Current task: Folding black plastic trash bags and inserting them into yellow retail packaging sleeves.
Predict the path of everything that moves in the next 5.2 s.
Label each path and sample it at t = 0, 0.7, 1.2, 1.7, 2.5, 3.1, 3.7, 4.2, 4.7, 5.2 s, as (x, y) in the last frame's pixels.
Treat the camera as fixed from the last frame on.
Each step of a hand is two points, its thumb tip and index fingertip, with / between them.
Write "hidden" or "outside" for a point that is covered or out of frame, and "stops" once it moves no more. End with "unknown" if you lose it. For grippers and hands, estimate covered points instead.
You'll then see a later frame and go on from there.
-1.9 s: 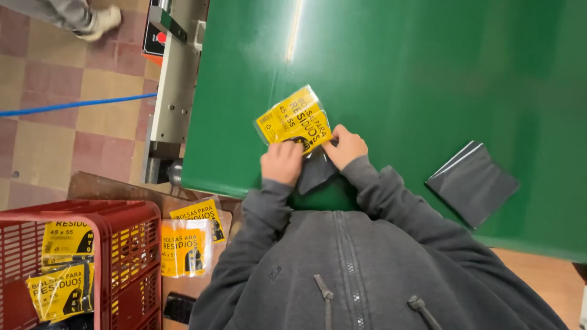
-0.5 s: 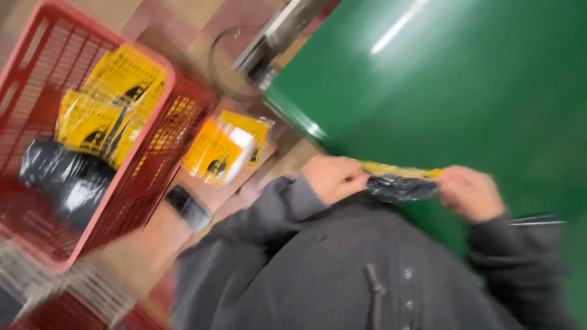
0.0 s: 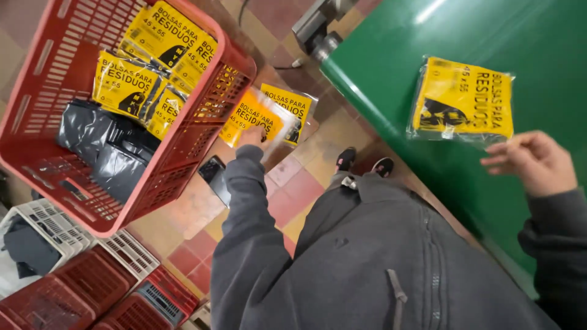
yellow packaging sleeve: (463, 101) (424, 84) (424, 84) (424, 84) (424, 84) (424, 84) (424, 84) hidden hidden hidden
yellow packaging sleeve: (254, 123) (339, 81) (492, 140) (509, 141) (549, 156) (494, 145) (546, 174) (427, 67) (422, 94) (434, 76)
black trash bag bundle: (552, 230) (515, 212) (504, 226) (498, 201) (501, 203) (487, 200) (573, 190) hidden hidden hidden
left hand: (267, 138)/(262, 135) (351, 126)/(355, 122) (479, 170)/(472, 164) (492, 178)/(500, 159) (519, 185)/(522, 183) (445, 169)/(433, 162) (495, 157)/(467, 153) (411, 106)/(398, 95) (423, 108)/(427, 74) (413, 94)/(406, 69)
right hand: (516, 152)/(517, 149) (521, 223)/(550, 228) (500, 238)/(505, 233) (475, 205)/(488, 197) (461, 189)/(467, 185) (494, 189)/(490, 188) (566, 188)/(567, 203) (458, 119)/(453, 118) (434, 131)/(431, 150) (471, 88)/(469, 98)

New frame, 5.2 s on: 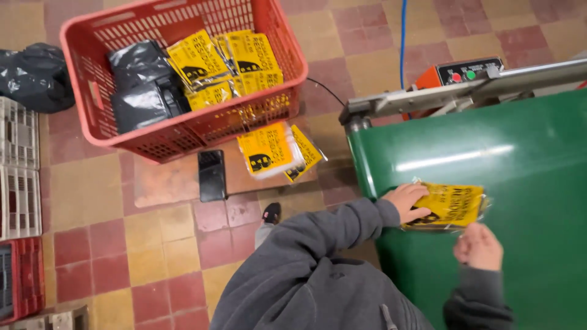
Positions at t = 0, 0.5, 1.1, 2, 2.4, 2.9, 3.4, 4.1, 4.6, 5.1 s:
yellow packaging sleeve: (445, 205) (315, 168) (216, 57) (231, 33) (231, 33) (231, 33) (231, 33) hidden hidden hidden
left hand: (427, 211)/(426, 191) (290, 148)/(303, 141) (194, 49)/(195, 29) (383, 217)/(405, 214) (435, 310)/(448, 288) (416, 266)/(427, 290) (429, 300)/(444, 276) (423, 291)/(439, 281) outside (515, 284)/(505, 279)
right hand: (469, 227)/(467, 233) (341, 152)/(346, 159) (331, 116)/(330, 118) (377, 194)/(381, 180) (442, 273)/(438, 257) (426, 306)/(421, 290) (443, 255)/(436, 240) (404, 284)/(418, 275) outside outside

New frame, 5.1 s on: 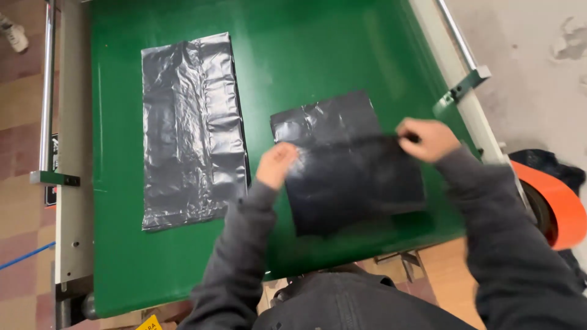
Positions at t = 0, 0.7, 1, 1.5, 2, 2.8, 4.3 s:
black trash bag bundle: (347, 170) (347, 174) (337, 167) (352, 176) (352, 179) (369, 191) (372, 174)
black trash bag bundle: (193, 131) (193, 131) (193, 131) (193, 131) (193, 131) (193, 131) (239, 203)
left hand: (296, 157)/(297, 158) (340, 184)/(332, 177) (271, 160)/(302, 154) (306, 186)/(289, 169) (352, 189)/(351, 163) (339, 179)/(338, 190) (215, 203)/(212, 196)
right hand: (401, 147)/(400, 138) (362, 141)/(364, 129) (366, 143)/(363, 141) (394, 188)/(385, 186) (338, 181)/(340, 155) (388, 212)/(387, 212) (308, 186)/(317, 185)

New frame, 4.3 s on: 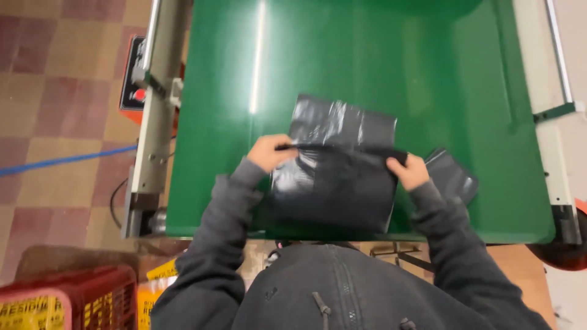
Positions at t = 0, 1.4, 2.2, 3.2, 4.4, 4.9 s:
black trash bag bundle: (336, 165) (349, 155) (362, 156) (354, 192) (241, 263) (324, 228)
yellow packaging sleeve: hidden hidden hidden (140, 307) (150, 306) (242, 181)
left hand: (297, 159)/(292, 151) (286, 154)/(290, 148) (322, 189)/(321, 187) (342, 176)/(335, 171) (137, 314)/(143, 311) (268, 198)/(259, 190)
right hand: (386, 166)/(391, 167) (390, 172)/(385, 166) (345, 187)/(349, 156) (367, 175)/(373, 153) (252, 237)/(247, 232) (343, 209)/(341, 204)

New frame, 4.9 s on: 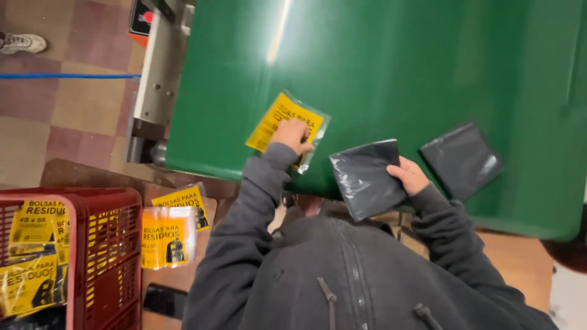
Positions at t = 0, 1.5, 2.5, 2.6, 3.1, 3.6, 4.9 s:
black trash bag bundle: (461, 160) (461, 160) (461, 160) (464, 164) (479, 183) (492, 199) (484, 175)
black trash bag bundle: (369, 179) (348, 175) (334, 211) (334, 203) (279, 135) hidden hidden
yellow packaging sleeve: (288, 128) (314, 129) (329, 198) (326, 189) (284, 126) (326, 140) (326, 140)
yellow packaging sleeve: (166, 238) (166, 238) (166, 238) (166, 238) (169, 255) (194, 226) (378, 133)
left hand: (312, 146)/(304, 138) (344, 150)/(339, 151) (292, 224)/(288, 212) (269, 223)/(268, 205) (177, 238)/(173, 240) (199, 229)/(199, 229) (404, 155)/(398, 152)
right hand: (388, 167)/(386, 162) (352, 149)/(353, 147) (383, 188)/(379, 184) (378, 178)/(376, 174) (327, 119)/(322, 119) (481, 163)/(487, 151) (484, 197)/(482, 188)

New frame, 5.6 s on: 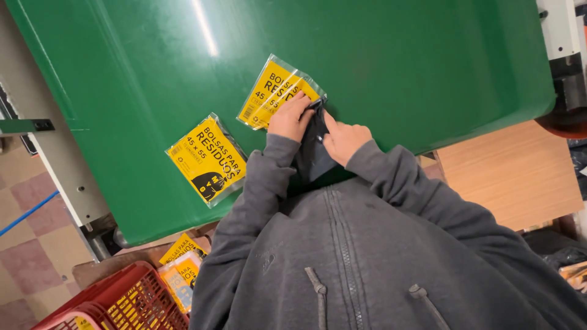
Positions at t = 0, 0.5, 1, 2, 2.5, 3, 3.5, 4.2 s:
black trash bag bundle: (316, 147) (312, 158) (321, 155) (344, 180) (159, 148) hidden hidden hidden
yellow packaging sleeve: (278, 93) (266, 108) (274, 109) (328, 134) (175, 116) (193, 135) (210, 118) (214, 119)
left hand: (313, 110)/(309, 100) (299, 114)/(298, 105) (301, 151)/(282, 144) (307, 187)/(304, 191) (156, 177)/(162, 175) (201, 172)/(182, 157) (244, 149)/(211, 132) (242, 149)/(218, 129)
right hand: (329, 138)/(324, 112) (325, 137)/(310, 116) (330, 123)/(331, 119) (377, 153)/(377, 156) (220, 96)/(222, 105) (253, 147)/(259, 150) (264, 109)/(269, 107) (260, 127)/(267, 132)

